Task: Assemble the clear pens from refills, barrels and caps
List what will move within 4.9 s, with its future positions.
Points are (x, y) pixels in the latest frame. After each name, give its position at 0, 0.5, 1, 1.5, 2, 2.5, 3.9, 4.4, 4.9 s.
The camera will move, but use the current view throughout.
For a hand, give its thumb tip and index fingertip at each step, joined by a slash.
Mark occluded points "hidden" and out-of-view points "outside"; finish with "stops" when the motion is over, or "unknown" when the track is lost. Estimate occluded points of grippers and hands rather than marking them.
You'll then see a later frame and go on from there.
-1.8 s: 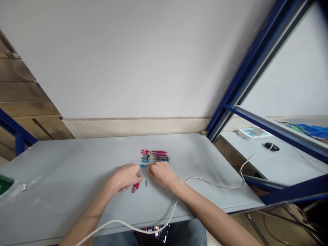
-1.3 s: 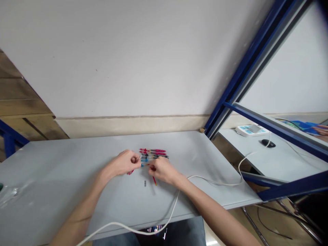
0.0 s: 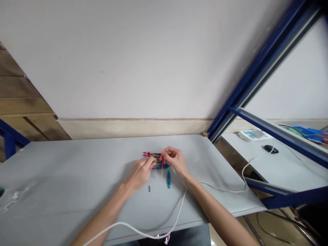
red ink refill: (162, 162) (164, 156) (162, 156) (161, 153) (157, 155) (154, 156) (153, 159) hidden hidden
left hand: (153, 162)/(156, 164) (155, 162)/(157, 164) (154, 165)/(153, 170) (153, 162)/(152, 167) (152, 160)/(152, 164) (153, 159)/(153, 161) (152, 160)/(153, 162) (153, 160)/(153, 164) (148, 159)/(153, 157)
right hand: (162, 151)/(163, 154) (170, 144)/(170, 146) (169, 145)/(170, 146) (169, 147)/(168, 147) (163, 150)/(163, 151) (160, 153)/(160, 154) (158, 154)/(159, 156) (156, 157)/(158, 162) (151, 194)/(148, 192)

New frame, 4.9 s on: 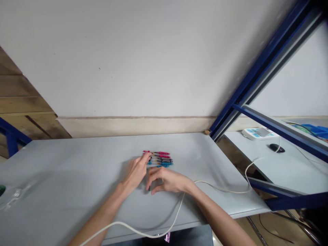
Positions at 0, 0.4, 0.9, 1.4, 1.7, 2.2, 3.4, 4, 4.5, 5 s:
small metal spring: (148, 190) (149, 191) (153, 166) (155, 158) (154, 158) hidden hidden hidden hidden hidden
blue pen grip tip: (169, 179) (169, 179) (169, 179) (169, 179) (169, 179) (169, 179) (162, 153) (159, 156) (160, 154) (160, 158)
left hand: (147, 159)/(153, 157) (147, 159)/(151, 158) (147, 160)/(153, 157) (149, 162)/(153, 163) (146, 164)/(152, 166) (155, 165)/(154, 168) (152, 162)/(152, 166) (153, 166)/(154, 170) stops
right hand: (150, 195)/(147, 193) (151, 194)/(147, 192) (156, 166)/(154, 168) (157, 157)/(155, 158) (156, 158)/(155, 159) (153, 162)/(157, 168) (165, 147)/(165, 146) (164, 150)/(164, 151) (165, 150)/(167, 150) (164, 153)/(165, 153)

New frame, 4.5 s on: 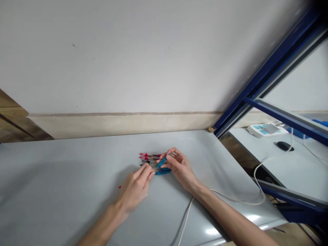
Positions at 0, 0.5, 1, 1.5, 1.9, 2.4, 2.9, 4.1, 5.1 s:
clear pen barrel with red clip: (120, 187) (121, 188) (121, 186) (121, 184) (120, 180) (123, 182) (131, 178) (145, 167) (143, 168)
blue pen grip tip: (161, 162) (160, 166) (158, 164) (158, 167) (156, 169) (157, 173) (161, 169) (165, 164) (162, 164)
left hand: (151, 173)/(153, 177) (151, 172)/(152, 177) (149, 168)/(151, 170) (151, 170)/(154, 171) (148, 170)/(153, 168) (149, 173)/(157, 163) (153, 177)/(164, 162) (147, 167)/(147, 165) (146, 169)/(147, 165)
right hand: (167, 156)/(168, 155) (165, 160)/(166, 158) (165, 163)/(164, 160) (165, 164)/(162, 162) (164, 166)/(161, 164) (164, 173)/(160, 171) (158, 172)/(163, 181) (170, 156)/(168, 174) (163, 162)/(161, 160)

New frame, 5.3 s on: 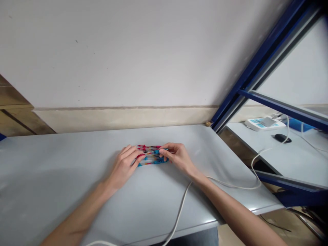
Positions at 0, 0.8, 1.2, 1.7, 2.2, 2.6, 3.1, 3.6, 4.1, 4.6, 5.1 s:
clear pen barrel with red clip: (142, 155) (143, 171) (142, 169) (143, 166) (143, 166) (142, 166) (142, 167) (143, 166) (147, 156) hidden hidden
blue pen grip tip: (157, 152) (159, 167) (160, 167) (159, 167) (158, 165) (159, 164) (158, 164) (160, 165) (163, 156) (158, 158) (155, 149)
left hand: (144, 157)/(145, 157) (148, 168)/(150, 171) (144, 170)/(150, 165) (146, 167)/(148, 148) (146, 167)/(144, 146) (146, 166)/(145, 147) (148, 167)/(147, 147) (148, 165)/(149, 158) (144, 161)/(151, 158) (138, 161)/(146, 162) (136, 154)/(144, 154)
right hand: (160, 150)/(158, 153) (157, 161)/(166, 169) (160, 152)/(163, 161) (156, 161)/(153, 146) (153, 170)/(150, 148) (154, 170)/(151, 147) (156, 167)/(153, 145) (156, 169)/(157, 165) (158, 156)/(158, 158) (156, 157)/(153, 159) (152, 150)/(151, 148)

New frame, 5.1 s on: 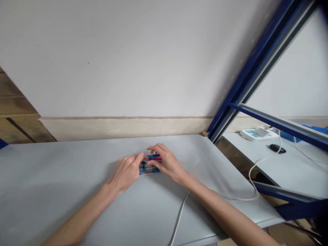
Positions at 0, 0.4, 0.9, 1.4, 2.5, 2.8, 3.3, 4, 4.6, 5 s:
clear pen barrel with red clip: hidden hidden hidden hidden (139, 159) (140, 159) (143, 174) (142, 197) stops
red ink refill: hidden hidden hidden hidden (148, 154) (149, 152) (155, 163) (163, 194) (163, 189) (163, 189)
blue pen grip tip: (153, 156) (152, 159) (150, 162) hidden hidden hidden hidden (157, 175) (158, 175) (162, 168)
left hand: (134, 162)/(143, 162) (137, 162)/(144, 164) (147, 167)/(144, 172) (144, 165)/(146, 163) (138, 161)/(139, 164) (140, 162)/(140, 166) (150, 171)/(148, 176) (143, 178)/(144, 179) stops
right hand: (150, 157)/(149, 156) (151, 163)/(152, 170) (152, 164)/(150, 167) (163, 160)/(150, 159) (160, 154)/(161, 161) (156, 162)/(157, 169) (158, 156)/(158, 163) (149, 183)/(154, 190) (150, 191)/(153, 190) (156, 173)/(158, 179)

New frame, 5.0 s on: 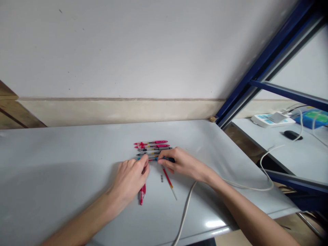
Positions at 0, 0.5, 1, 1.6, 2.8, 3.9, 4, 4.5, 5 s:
blue pen grip tip: (170, 161) (179, 180) (175, 179) stops
clear pen with blue grip: (153, 159) (153, 159) (156, 161) (153, 154) (156, 156) (156, 159) (156, 160) (146, 163) (145, 153)
red ink refill: hidden hidden hidden hidden hidden hidden hidden (154, 156) (155, 148)
left hand: (145, 165)/(144, 168) (146, 166)/(147, 164) (147, 161)/(147, 161) (141, 154)/(150, 151) (146, 159)/(152, 160) (141, 162)/(145, 168) (143, 161)/(144, 168) (149, 158)/(143, 165) (143, 154)/(146, 156)
right hand: (159, 163)/(162, 169) (168, 167)/(171, 171) (163, 159)/(163, 159) (160, 150)/(161, 154) (156, 158)/(152, 156) (158, 158)/(155, 161) (159, 159)/(155, 162) (168, 154)/(154, 156) (170, 142)/(167, 146)

